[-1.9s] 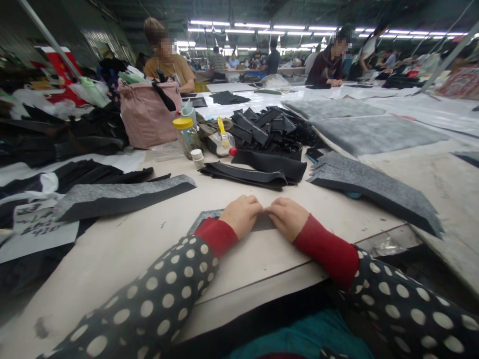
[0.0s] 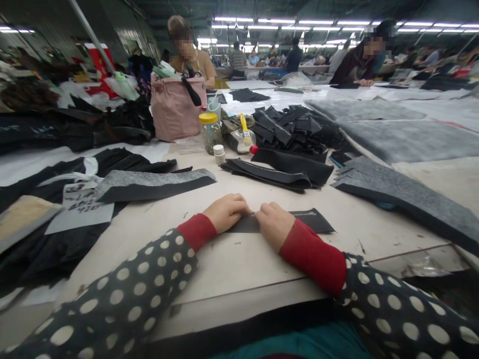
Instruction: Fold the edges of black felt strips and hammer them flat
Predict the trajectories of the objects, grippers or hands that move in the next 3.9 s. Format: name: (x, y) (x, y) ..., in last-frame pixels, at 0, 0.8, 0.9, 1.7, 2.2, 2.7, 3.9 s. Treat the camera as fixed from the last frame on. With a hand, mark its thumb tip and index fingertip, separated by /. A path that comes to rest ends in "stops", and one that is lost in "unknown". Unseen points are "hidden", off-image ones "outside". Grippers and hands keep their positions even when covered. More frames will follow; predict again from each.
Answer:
black felt strip with folded edge: (253, 223) (258, 221) (259, 221) (267, 228) (278, 249) (276, 250) (279, 254)
left hand: (241, 213)/(251, 216) (227, 215)/(242, 218) (229, 217)/(242, 218) (232, 219)/(238, 196) (244, 216)/(252, 194) (233, 209)/(238, 206) (242, 210)/(249, 200)
right hand: (261, 219)/(258, 222) (249, 219)/(246, 222) (248, 219)/(246, 221) (285, 237)/(271, 228) (250, 211)/(247, 204) (253, 210)/(242, 204) (255, 206)/(246, 206)

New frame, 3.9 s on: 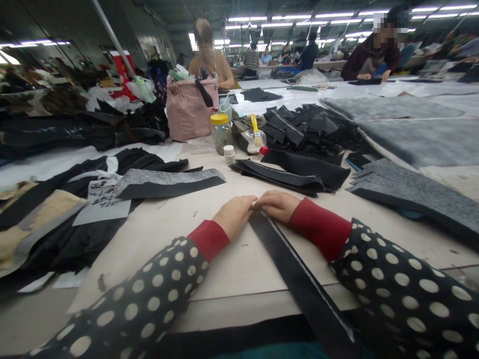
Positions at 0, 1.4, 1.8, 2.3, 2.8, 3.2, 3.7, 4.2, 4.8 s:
black felt strip with folded edge: (288, 259) (311, 241) (289, 218) (313, 214) (311, 216) (288, 220) (306, 217) (305, 219) (310, 219)
left hand: (251, 211)/(258, 202) (258, 216)/(259, 215) (256, 211)/(259, 209) (256, 212)/(261, 212) (259, 215)/(260, 219) (264, 214)/(263, 216) (285, 220)/(286, 222) (280, 222)/(282, 218) (281, 232)/(289, 230)
right hand: (264, 208)/(255, 207) (282, 218)/(276, 212) (272, 213)/(266, 210) (273, 212)/(267, 213) (269, 219)/(270, 220) (294, 221)/(287, 214) (296, 222)/(289, 218) (329, 222)/(322, 216) (335, 232)/(317, 225)

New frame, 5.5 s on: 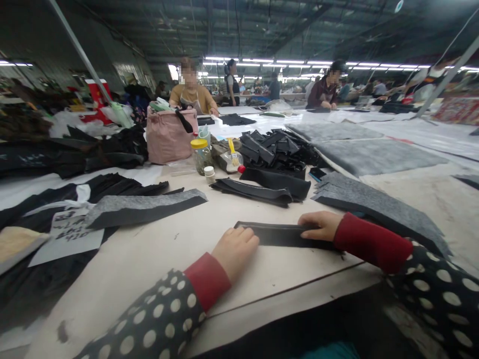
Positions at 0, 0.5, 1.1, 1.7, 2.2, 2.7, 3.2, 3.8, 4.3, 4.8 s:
black felt strip with folded edge: (284, 235) (255, 184) (255, 184) (255, 184) (255, 184) hidden hidden hidden hidden hidden
black felt strip with wide gray band: hidden (387, 203) (387, 203) (394, 207) (358, 204) (312, 200) (250, 246) (235, 251) stops
black felt strip with gray edge: hidden hidden hidden hidden hidden (151, 207) (151, 207) (149, 208) (151, 210) (161, 213)
left hand: (254, 245)/(255, 248) (258, 253)/(265, 253) (274, 255)/(283, 257) (348, 220)/(345, 209) (346, 218)/(339, 207) (250, 222)/(255, 220) (194, 208)/(198, 207) (189, 208)/(196, 206) (189, 208)/(196, 207) (203, 211)/(205, 207)
right hand: (303, 234)/(300, 230) (280, 168)/(278, 162) (340, 202)/(332, 201) (345, 198)/(340, 194) unknown

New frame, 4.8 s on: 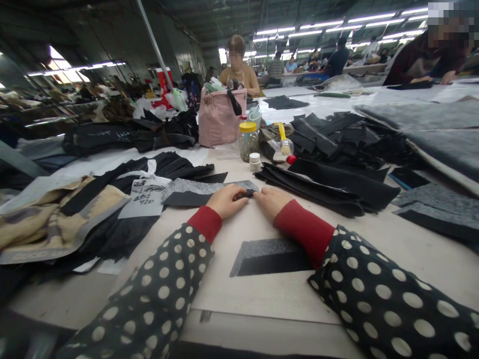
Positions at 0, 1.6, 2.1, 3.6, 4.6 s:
black felt strip with gray edge: (208, 193) hidden (296, 182) (316, 245) (316, 248)
right hand: (258, 201)/(255, 198) (253, 179)/(246, 183) (306, 189)/(301, 185) (386, 246)/(392, 247) unknown

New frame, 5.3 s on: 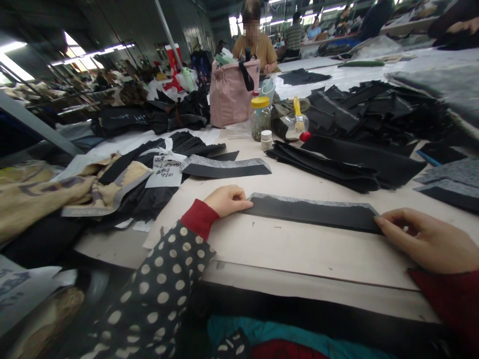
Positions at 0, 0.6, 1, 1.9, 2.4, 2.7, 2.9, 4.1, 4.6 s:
black felt strip with wide gray band: (313, 203) (313, 203) (313, 203) (328, 199) (324, 198) (336, 201) (314, 200) (312, 199) (312, 196)
black felt strip with gray edge: (313, 214) (311, 213) (308, 213) (304, 212) (303, 211) (308, 212) (284, 206) stops
left hand: (253, 205)/(241, 206) (252, 205)/(242, 207) (253, 206)/(242, 207) (254, 204)/(250, 202) (247, 211)/(253, 205) (300, 208)/(292, 210) (352, 216)/(356, 220) (364, 224)/(379, 225) (363, 224)/(368, 224)
right hand: (376, 225)/(381, 225) (373, 225)/(379, 226) (375, 223)/(379, 227) (378, 221)/(379, 215) (383, 225)/(365, 220) (377, 228)/(368, 221) (378, 228)/(368, 218) (388, 228)/(373, 219) (384, 229)/(366, 222)

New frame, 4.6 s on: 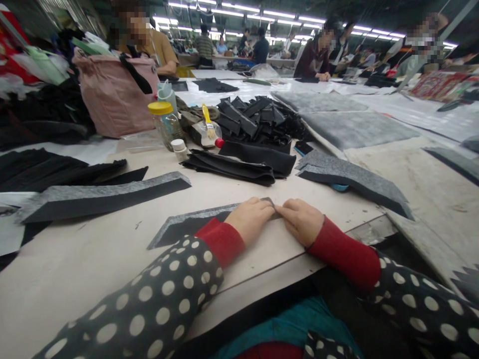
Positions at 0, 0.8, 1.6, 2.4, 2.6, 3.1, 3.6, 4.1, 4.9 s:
black felt strip with wide gray band: (217, 211) (218, 211) (213, 211) (215, 210) (213, 210) (212, 210) (251, 206) (249, 208) (239, 209)
black felt strip with gray edge: (212, 221) (215, 221) (216, 218) (224, 217) (225, 217) (247, 218) (248, 216) (251, 219) (240, 221)
left hand: (270, 216)/(274, 214) (272, 217)/(274, 213) (264, 213)/(261, 196) (250, 203)/(257, 201) (251, 204)/(257, 203) (249, 206)/(257, 208) (246, 204)/(255, 203) (249, 209)/(254, 211) (230, 212)/(241, 212)
right hand: (283, 214)/(274, 212) (283, 216)/(277, 213) (291, 213)/(283, 214) (270, 204)/(260, 199) (270, 203)/(261, 201) (267, 207)/(263, 209) (272, 205)/(273, 205) (268, 209)/(263, 212) (255, 211)/(247, 209)

